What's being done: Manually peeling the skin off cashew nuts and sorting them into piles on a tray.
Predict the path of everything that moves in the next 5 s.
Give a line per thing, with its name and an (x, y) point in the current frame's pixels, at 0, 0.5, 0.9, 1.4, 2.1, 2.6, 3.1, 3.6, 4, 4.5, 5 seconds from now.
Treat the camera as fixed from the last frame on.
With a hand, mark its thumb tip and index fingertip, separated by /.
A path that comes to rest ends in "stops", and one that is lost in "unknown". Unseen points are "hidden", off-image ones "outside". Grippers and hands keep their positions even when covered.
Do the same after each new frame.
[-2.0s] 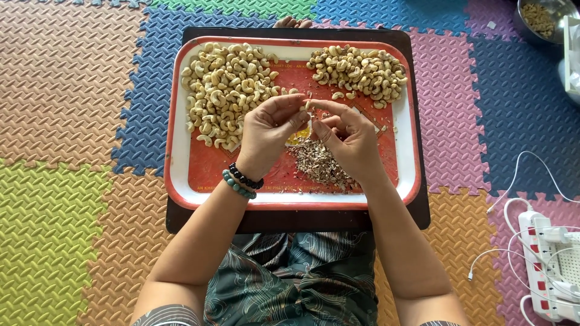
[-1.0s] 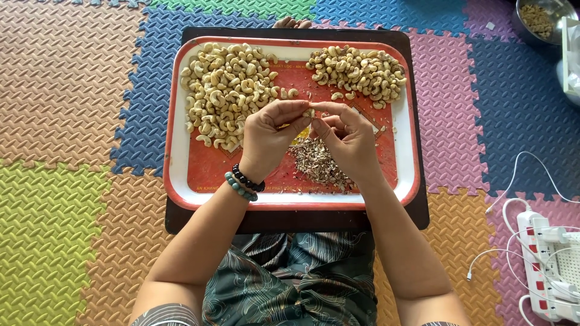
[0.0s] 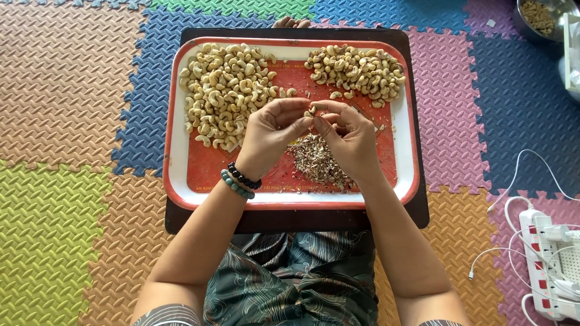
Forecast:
small dark-handled peeling knife: (335, 129) (332, 138) (336, 132) (334, 131) (346, 138) (350, 123) (354, 122) (340, 126) (341, 129) stops
cashew nut: hidden hidden hidden hidden hidden hidden (312, 88) (314, 103) (313, 109) (312, 110) (313, 115)
left hand: (312, 117)/(307, 101) (314, 122)/(310, 112) (300, 110)/(300, 100) (301, 115)/(300, 108) (308, 118)/(304, 113) (287, 88)/(293, 83) (310, 96)/(311, 89) (309, 106)/(308, 100) (309, 109)/(308, 103) (306, 109)/(304, 107) (308, 111)/(307, 108)
right hand: (313, 116)/(313, 103) (326, 115)/(320, 108) (319, 117)/(317, 96) (314, 120)/(314, 101) (317, 113)/(312, 103) (336, 102)/(331, 90) (344, 103)/(340, 87) (321, 115)/(321, 101) (320, 118)/(318, 110) (316, 119)/(313, 107) (321, 119)/(317, 112)

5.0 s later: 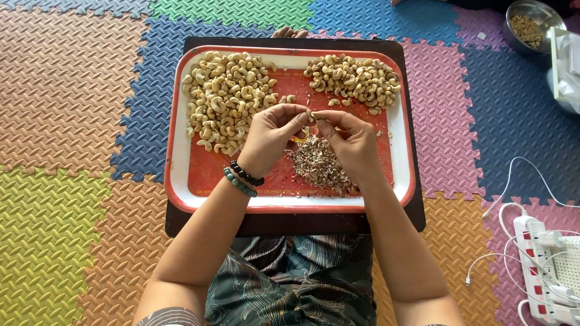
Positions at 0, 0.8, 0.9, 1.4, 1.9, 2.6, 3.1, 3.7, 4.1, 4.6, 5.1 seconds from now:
small dark-handled peeling knife: (337, 134) (334, 137) (334, 136) (337, 138) (337, 139) (337, 137) (342, 140) (340, 136) (402, 118) (369, 119) (363, 121)
cashew nut: (333, 101) (333, 101) (333, 101) (333, 101) (333, 101) (333, 101) (333, 101) (333, 101) (333, 101) (329, 108) (328, 112)
left hand: (306, 114)/(305, 111) (306, 118)/(305, 105) (307, 119)/(305, 106) (308, 122)/(305, 110) (309, 123)/(306, 112) (308, 116)/(308, 110) (311, 120)/(309, 114) (306, 117)/(307, 113) (282, 101)/(267, 73) (303, 117)/(307, 107) (307, 124)/(312, 113)
right hand: (319, 122)/(316, 115) (316, 123)/(318, 101) (315, 124)/(315, 104) (313, 124)/(313, 107) (313, 123)/(312, 111) (315, 123)/(317, 103) (317, 118)/(312, 111) (316, 118)/(312, 112) (378, 101)/(390, 67) (341, 107)/(335, 79) (334, 112)/(327, 83)

